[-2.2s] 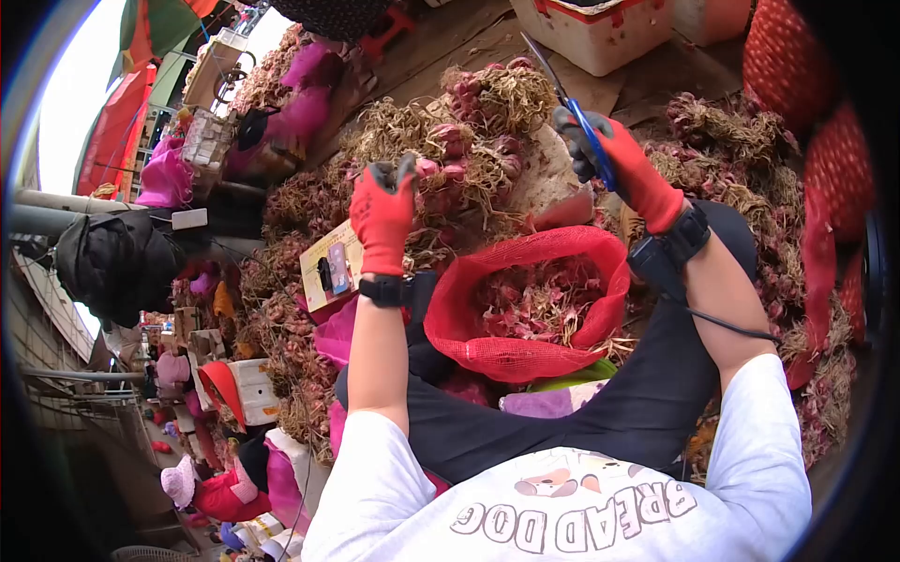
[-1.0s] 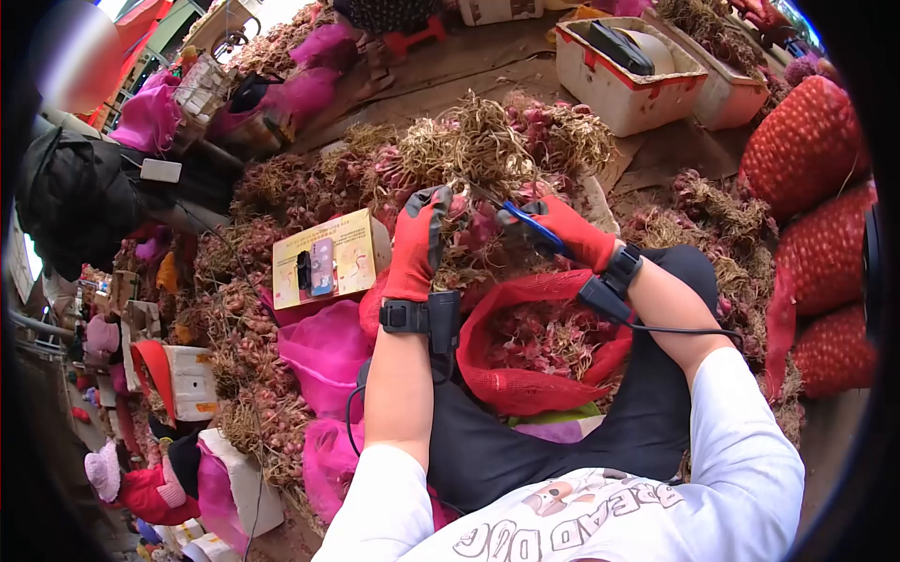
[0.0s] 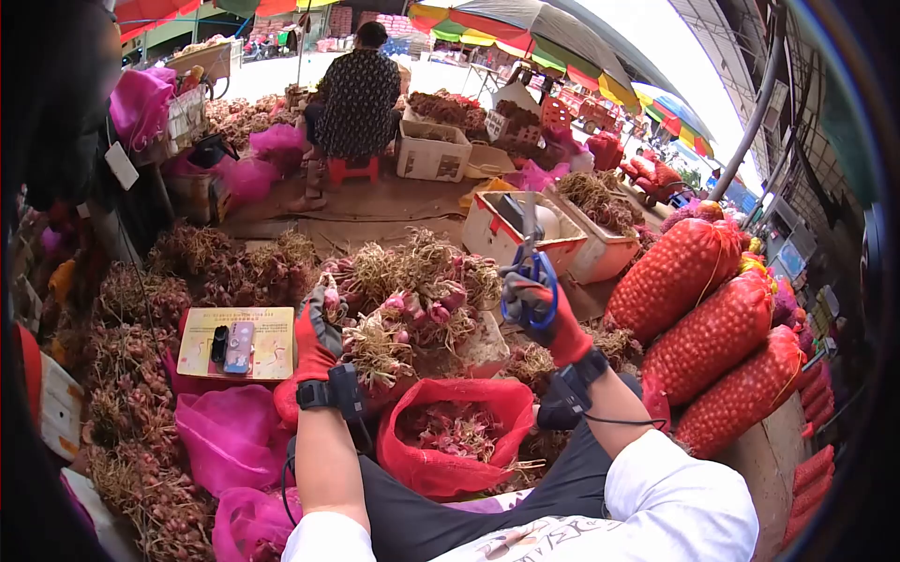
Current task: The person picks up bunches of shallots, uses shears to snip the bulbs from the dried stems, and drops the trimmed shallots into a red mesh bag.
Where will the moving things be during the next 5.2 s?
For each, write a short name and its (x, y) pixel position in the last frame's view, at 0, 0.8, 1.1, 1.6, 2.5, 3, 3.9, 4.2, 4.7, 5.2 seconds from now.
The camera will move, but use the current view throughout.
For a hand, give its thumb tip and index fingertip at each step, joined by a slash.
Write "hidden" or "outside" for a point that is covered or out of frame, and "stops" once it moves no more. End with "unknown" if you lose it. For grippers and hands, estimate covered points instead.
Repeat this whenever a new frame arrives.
blue-handled shears: (530, 259) (785, 331) (800, 333) (823, 264) (803, 275) (779, 353) (635, 314) (511, 410) (534, 406) (498, 409)
small cluster of shallots: (330, 298) hidden hidden hidden hidden hidden hidden hidden (462, 386) (466, 416)
left hand: (317, 287)/(324, 290) (371, 469)/(391, 412) (369, 484)/(378, 424) (352, 463)/(343, 397) (354, 481)/(332, 414) (374, 454)/(353, 398) (420, 392)/(390, 347) (454, 482)/(454, 470) (454, 372)/(468, 371) (462, 412)/(469, 411)
right hand: (516, 284)/(504, 272) (782, 319)/(771, 279) (801, 324)/(792, 281) (800, 293)/(790, 247) (820, 388)/(844, 386) (767, 366)/(796, 338) (622, 330)/(594, 322) (519, 413)/(523, 405) (538, 416)/(546, 408) (490, 423)/(486, 421)

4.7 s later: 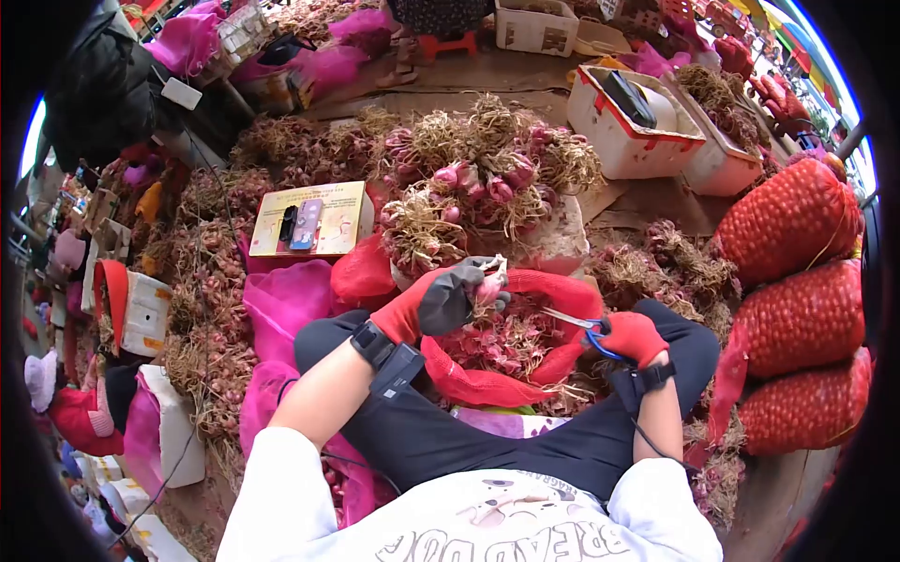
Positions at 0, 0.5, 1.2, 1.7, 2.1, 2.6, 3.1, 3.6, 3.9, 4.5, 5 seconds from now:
blue-handled shears: (591, 327) (537, 321) (572, 312) (583, 303) (578, 308) (566, 310) (556, 321) (533, 345) (536, 351) (545, 358) (548, 364)
small cluster of shallots: (489, 285) (498, 320) (528, 334) (529, 322) (528, 322) (522, 331) (494, 300) (492, 297) (494, 300) (511, 312) (513, 323)
left hand: (480, 266)/(502, 267) (495, 314)/(506, 314) (517, 325)/(536, 320) (515, 325)/(527, 305) (520, 318)/(530, 308) (512, 328)/(520, 313) (472, 291)/(489, 290) (475, 295)/(481, 287) (482, 299)/(486, 288) (501, 316)/(508, 305) (502, 322)/(510, 308)
right hand: (589, 342)/(605, 333) (520, 338)/(520, 332) (553, 329)/(549, 325) (557, 326)/(552, 320) (560, 324)/(551, 314) (548, 326)/(538, 321) (532, 338)/(539, 324) (520, 366)/(537, 347) (524, 368)/(536, 357) (532, 379)/(543, 358) (539, 383)/(545, 374)

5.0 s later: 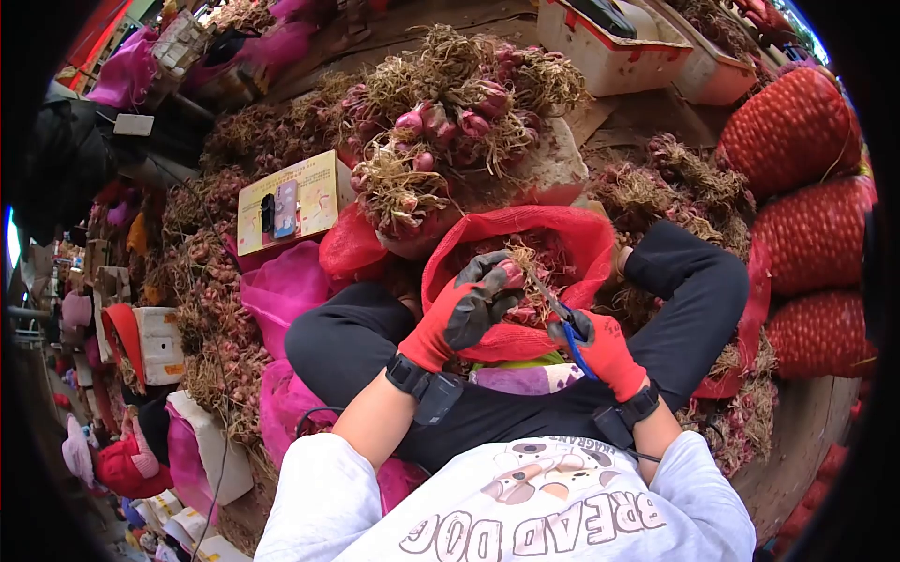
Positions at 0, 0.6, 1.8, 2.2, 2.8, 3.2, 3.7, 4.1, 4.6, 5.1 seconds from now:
blue-handled shears: (561, 313) (560, 315) (563, 310) (553, 309) (553, 312) (557, 264) (537, 269) (545, 254) (558, 241) (587, 226)
small cluster of shallots: (513, 273) (516, 277) (499, 263) (490, 257) (499, 266) (523, 306) (524, 290) (522, 297) (529, 273) (557, 245)
left hand: (499, 275)/(507, 255) (516, 297)/(508, 246) (501, 283)/(496, 236) (493, 272)/(487, 233) (505, 290)/(501, 243) (527, 327)/(543, 280) (511, 303)/(508, 296) (513, 322)/(516, 322) (518, 288)/(524, 270) (509, 297)/(518, 274)
right hand: (554, 338)/(560, 324) (551, 331)/(563, 311) (553, 331)/(557, 320) (547, 331)/(556, 314) (549, 328)/(555, 317) (545, 289)/(538, 284) (526, 294)/(530, 275) (534, 281)/(528, 265) (552, 259)/(541, 258) (578, 244)/(562, 243)

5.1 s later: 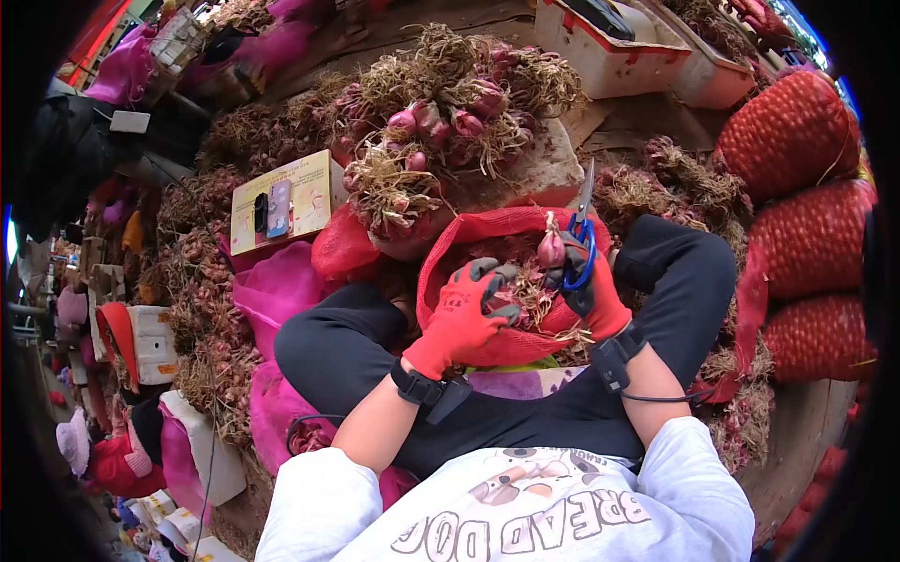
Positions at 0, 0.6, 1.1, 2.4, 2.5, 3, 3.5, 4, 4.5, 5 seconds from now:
blue-handled shears: (582, 228) (528, 260) (546, 248) (549, 239) (548, 244) (552, 233) (541, 245) (507, 278) (534, 260) (521, 268)
small cluster of shallots: (551, 247) (507, 291) (512, 280) (512, 285) (504, 281) (507, 271) (500, 262) (446, 232) (462, 240) (439, 234)
left hand: (501, 299)/(511, 276) (494, 290)/(498, 287) (519, 302)/(515, 277) (515, 311)/(498, 293) (510, 307)/(490, 286) (501, 296)/(503, 272) (493, 269)/(501, 258) (425, 238)/(442, 234) (447, 243)/(462, 232) (434, 237)/(438, 229)
right hand: (573, 246)/(557, 245) (517, 283)/(518, 265) (531, 275)/(526, 262) (536, 273)/(528, 257) (527, 273)/(527, 256) (541, 262)/(533, 252) (526, 271)/(521, 258) (516, 298)/(526, 279) (535, 279)/(541, 264) (532, 288)/(541, 271)

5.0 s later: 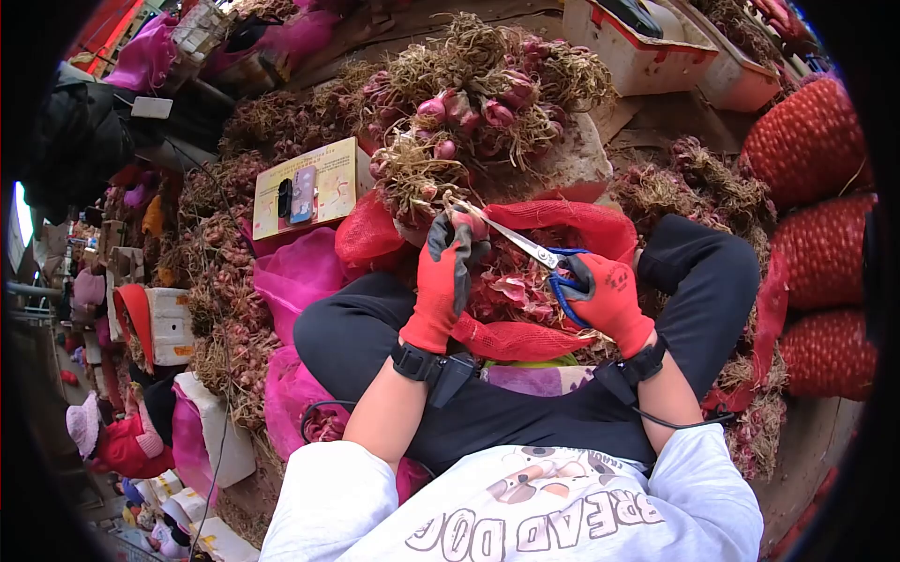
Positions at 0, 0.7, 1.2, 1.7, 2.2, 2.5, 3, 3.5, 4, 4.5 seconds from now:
blue-handled shears: (548, 261) (546, 269) (562, 240) (581, 235) (572, 239) (564, 236) (573, 227) (566, 243) (538, 261) (546, 262)
small cluster of shallots: (467, 223) (479, 224) (531, 265) (541, 267) (535, 264) (539, 268) (529, 273) (515, 250) (513, 259) (503, 244)
left hand: (462, 226)/(466, 219) (473, 231)/(481, 217) (534, 286)/(540, 259) (542, 294)/(535, 256) (531, 290)/(529, 250) (543, 287)/(539, 253) (514, 263)/(530, 254) (501, 261)/(510, 228) (501, 250)/(523, 237) (479, 236)/(496, 222)
right hand: (559, 283)/(568, 266) (545, 288)/(551, 278) (541, 273)/(544, 241) (563, 260)/(561, 245) (557, 261)/(556, 249) (551, 261)/(552, 246) (572, 247)/(574, 233) (557, 265)/(555, 249) (540, 285)/(545, 268) (546, 283)/(550, 267)

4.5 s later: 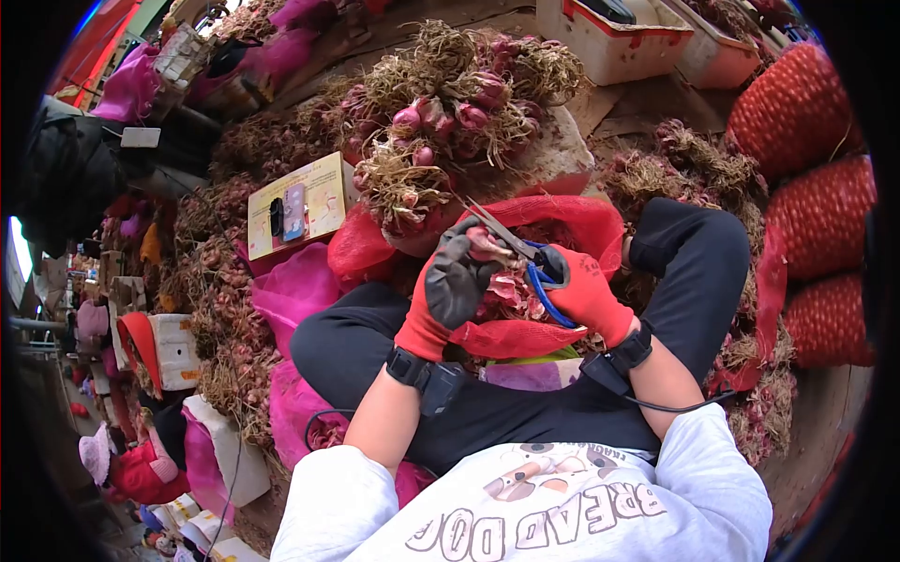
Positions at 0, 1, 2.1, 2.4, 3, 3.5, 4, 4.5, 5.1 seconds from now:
blue-handled shears: (529, 257) (521, 274) (561, 223) (539, 241) (548, 256) (556, 261) (543, 258) (537, 271) (530, 269)
small cluster of shallots: (484, 243) (464, 228) (515, 268) (498, 255) (464, 244) (475, 259) (458, 244) (459, 241) (476, 257)
left hand: (459, 237)/(476, 222) (452, 231)/(454, 198) (513, 258)/(519, 244) (490, 254)/(503, 232) (464, 260)/(471, 220) (469, 257)/(487, 232) (433, 232)/(460, 221) (443, 229)/(461, 223) (466, 249)/(480, 245)
right hand: (530, 277)/(533, 261) (525, 298)/(520, 287) (552, 246)/(551, 229) (532, 268)/(531, 257) (570, 277)/(570, 250) (570, 283)/(571, 255) (551, 283)/(558, 256) (548, 289)/(553, 271) (534, 291)/(536, 275)

